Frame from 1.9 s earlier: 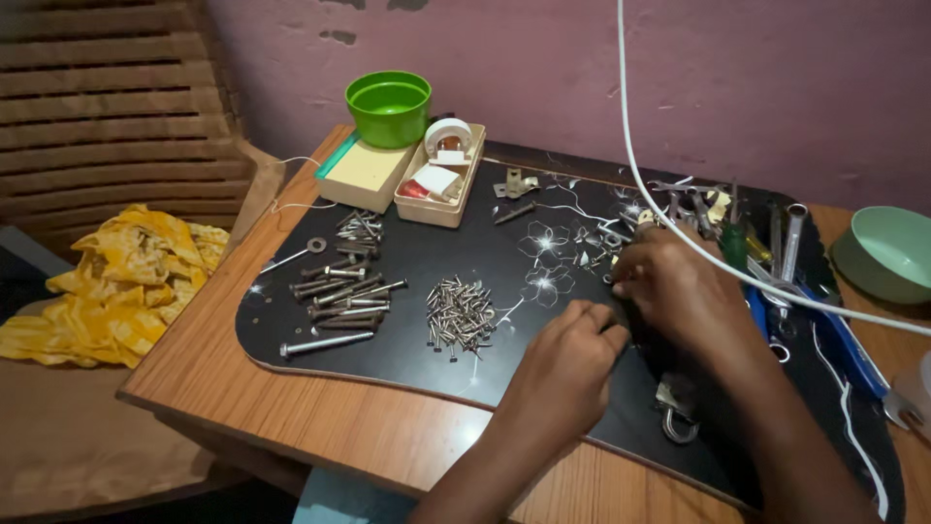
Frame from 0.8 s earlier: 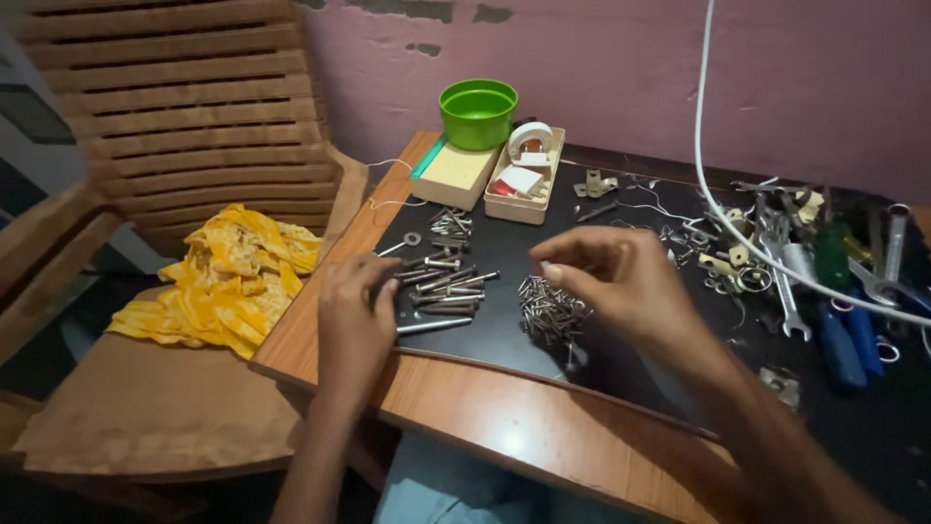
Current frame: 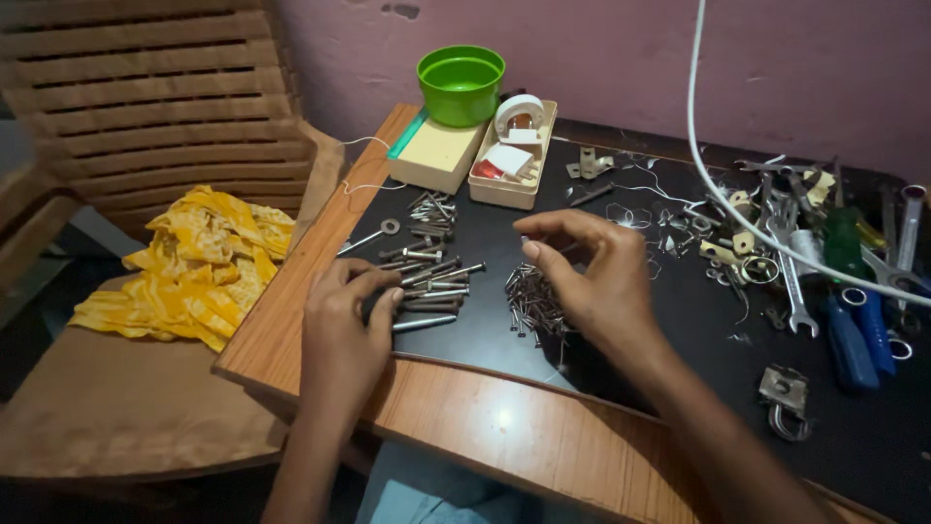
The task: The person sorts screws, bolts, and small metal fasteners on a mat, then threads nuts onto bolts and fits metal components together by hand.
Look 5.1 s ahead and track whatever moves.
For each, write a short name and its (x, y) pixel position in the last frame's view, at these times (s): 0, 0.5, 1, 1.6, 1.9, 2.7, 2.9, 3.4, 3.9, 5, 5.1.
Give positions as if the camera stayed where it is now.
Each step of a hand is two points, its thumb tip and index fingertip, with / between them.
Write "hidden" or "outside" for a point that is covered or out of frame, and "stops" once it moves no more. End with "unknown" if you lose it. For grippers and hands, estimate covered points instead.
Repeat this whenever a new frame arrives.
silver bolt: hidden hidden (437, 263) (491, 256) (497, 258) (496, 250) (505, 253) (508, 250) (507, 250) (513, 246) (515, 245)
left hand: (393, 292)/(393, 278) (434, 286)/(429, 272) (424, 267)/(424, 258) (473, 266)/(469, 253) (474, 264)/(475, 249) (476, 254)/(476, 241) (484, 256)/(485, 241) (485, 251)/(486, 237) (487, 245)/(489, 234) (495, 247)/(494, 232) (496, 243)/(496, 230)
right hand: (529, 251)/(520, 232) (521, 258)/(513, 239) (521, 262)/(512, 243) (522, 255)/(511, 236) (523, 247)/(515, 253) (522, 262)/(515, 242) (526, 247)/(519, 246) (529, 249)/(526, 251) (532, 246)/(532, 245) (526, 258)/(534, 243) (524, 266)/(537, 238)

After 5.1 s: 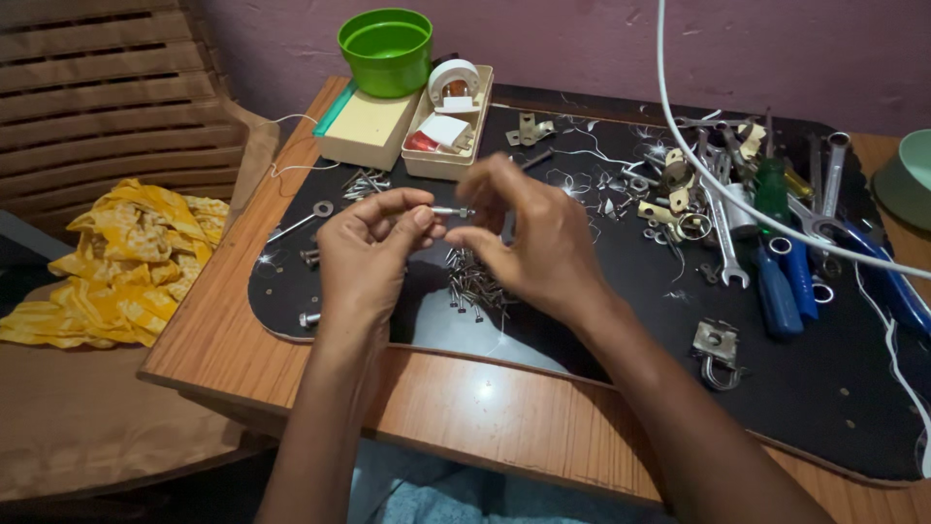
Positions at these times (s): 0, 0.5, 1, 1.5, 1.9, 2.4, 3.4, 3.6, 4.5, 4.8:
left hand: (427, 210)/(428, 197) (428, 206)/(431, 193) (434, 208)/(434, 195) (438, 203)/(440, 191) (444, 207)/(444, 192) (444, 204)/(445, 192) (446, 201)/(445, 188) stops
right hand: (452, 230)/(464, 201) (449, 233)/(469, 200) (452, 231)/(472, 195) (463, 219)/(471, 190) (464, 208)/(472, 198) (458, 221)/(473, 191) (459, 214)/(467, 190) (462, 202)/(468, 188) (466, 206)/(470, 195) (470, 199)/(479, 198)

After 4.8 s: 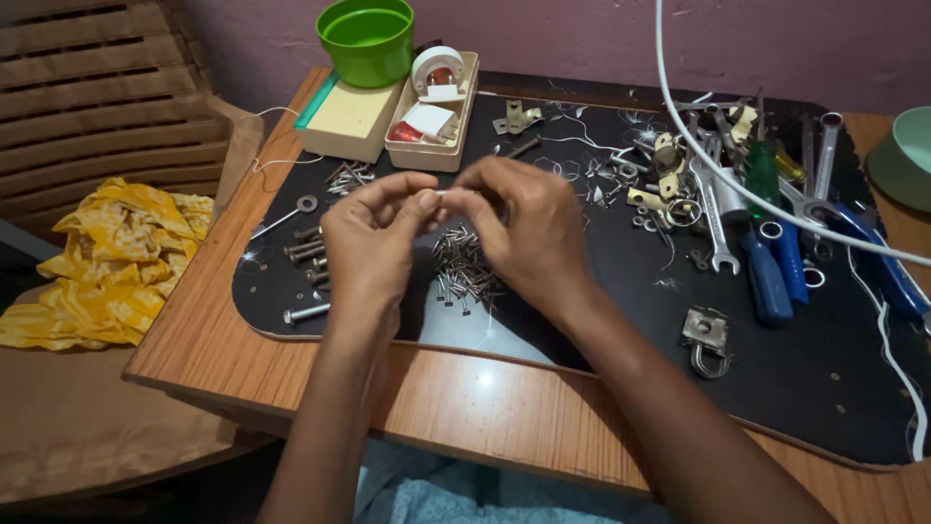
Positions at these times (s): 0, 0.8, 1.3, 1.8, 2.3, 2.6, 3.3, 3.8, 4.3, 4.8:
silver bolt: (441, 192) (443, 206) (437, 211) (467, 176) (393, 235) (369, 264) (361, 268) (374, 266) stops
left hand: (432, 190)/(432, 179) (432, 201)/(436, 191) (422, 213)/(423, 202) (310, 211)/(314, 193) (288, 254)/(281, 237) (298, 255)/(298, 238) (315, 263)/(316, 251) (308, 270)/(308, 256) (308, 270)/(306, 250) (310, 282)/(308, 270)
right hand: (452, 192)/(462, 191) (451, 197)/(464, 196) (439, 209)/(451, 199) (461, 178)/(467, 173) (404, 231)/(391, 213) (375, 250)/(372, 235) (381, 271)/(367, 257) (635, 216)/(632, 209) (632, 228)/(630, 217) (549, 208)/(542, 193)

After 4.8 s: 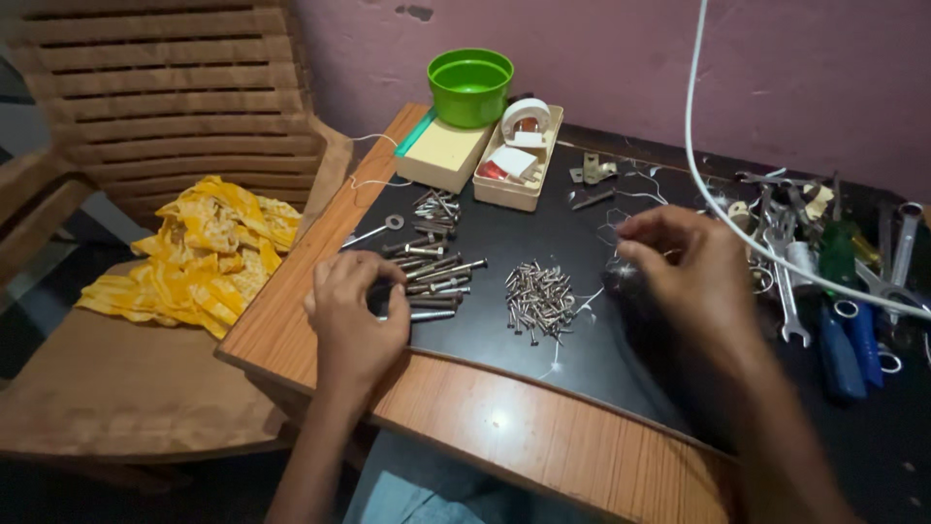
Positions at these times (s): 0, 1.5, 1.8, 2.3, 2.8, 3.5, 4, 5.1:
small steel nut: (620, 242) (524, 271) (530, 272) (528, 269) (534, 267) (535, 268) (536, 266) (567, 237)
left hand: (398, 292)/(399, 281) (395, 254)/(400, 236) (396, 246)/(405, 241) (416, 230)/(426, 224) (444, 223)/(451, 220) (449, 228)/(449, 230) (441, 229)/(446, 231) (517, 244)/(522, 235)
right hand: (631, 254)/(624, 238) (535, 280)/(525, 262) (534, 282)/(527, 261) (537, 283)/(530, 263) (540, 282)/(530, 261) (540, 280)/(531, 259) (542, 276)/(531, 256) (570, 245)/(562, 228)

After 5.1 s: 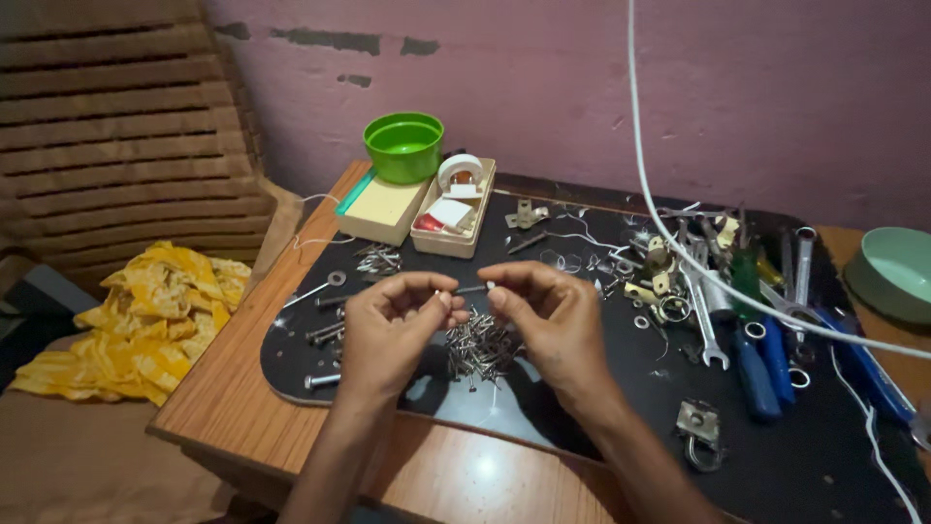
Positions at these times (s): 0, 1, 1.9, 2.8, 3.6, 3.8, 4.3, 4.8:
dark steel bolt: (468, 290) (471, 296) (477, 288) (479, 287) (488, 291) stops
left hand: (445, 295)/(451, 286) (452, 299)/(460, 292) (458, 289)/(465, 282) (460, 284)/(467, 276) (477, 289)/(485, 282) (476, 283)/(484, 276) stops
right hand: (492, 293)/(485, 277) (497, 288)/(490, 297) (499, 283)/(487, 278) (489, 298)/(499, 287) (495, 292)/(503, 285) (504, 293)/(504, 268) (500, 287)/(501, 278) (494, 300)/(504, 286)

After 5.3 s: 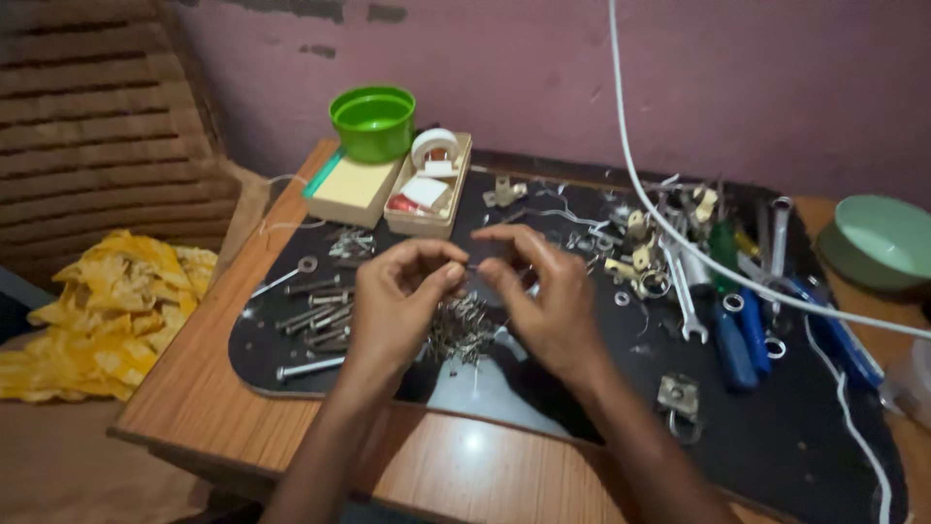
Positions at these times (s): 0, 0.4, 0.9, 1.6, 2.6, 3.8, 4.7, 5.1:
dark steel bolt: (471, 266) (476, 266) (472, 257) (496, 245) (463, 233) (471, 239) (466, 237) (473, 235)
small steel nut: (485, 266) (485, 266) (483, 257) (507, 248) (471, 234) stops
left hand: (459, 268)/(463, 259) (457, 269)/(461, 256) (459, 257)/(463, 241) (479, 242)/(486, 229) (448, 234)/(452, 223) stops
right hand: (485, 267)/(482, 244) (479, 280)/(485, 239) (483, 265)/(489, 256) (502, 256)/(507, 239) (476, 242)/(477, 230) (466, 247)/(474, 242) (473, 232)/(476, 234) (464, 242)/(475, 222)

